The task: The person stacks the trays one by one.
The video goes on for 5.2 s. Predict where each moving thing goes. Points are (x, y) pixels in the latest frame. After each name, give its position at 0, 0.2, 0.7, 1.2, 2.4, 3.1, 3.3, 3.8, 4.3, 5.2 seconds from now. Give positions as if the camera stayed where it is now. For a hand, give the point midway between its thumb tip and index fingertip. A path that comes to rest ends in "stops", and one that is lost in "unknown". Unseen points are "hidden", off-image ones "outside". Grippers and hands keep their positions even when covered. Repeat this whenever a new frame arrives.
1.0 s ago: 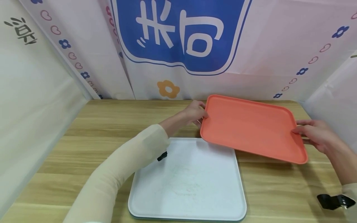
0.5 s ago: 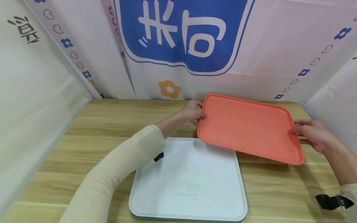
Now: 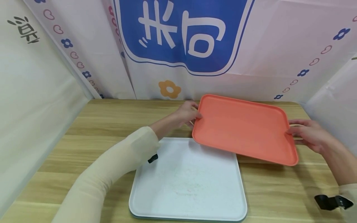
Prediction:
orange tray: (244, 129) (242, 129) (238, 129) (231, 130) (221, 131) (216, 133) (214, 135) (209, 137) (207, 138) (199, 144)
left hand: (197, 114) (196, 115) (191, 115) (183, 118) (173, 121) (168, 124) (166, 125) (162, 127) (159, 127) (151, 130)
right hand: (281, 127) (279, 127) (275, 126) (268, 124) (257, 123) (253, 125) (250, 125) (245, 127) (243, 128) (237, 134)

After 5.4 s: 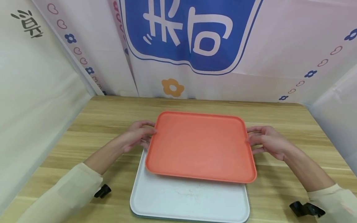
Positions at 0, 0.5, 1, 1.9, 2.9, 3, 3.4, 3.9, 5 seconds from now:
orange tray: (201, 146) (199, 149) (197, 152) (193, 157) (193, 162) (193, 163) (193, 165) (192, 168) hidden
left hand: (153, 130) (151, 132) (150, 136) (145, 140) (144, 144) stops
right hand: (240, 136) (237, 138) (234, 140) (231, 145) (232, 149) stops

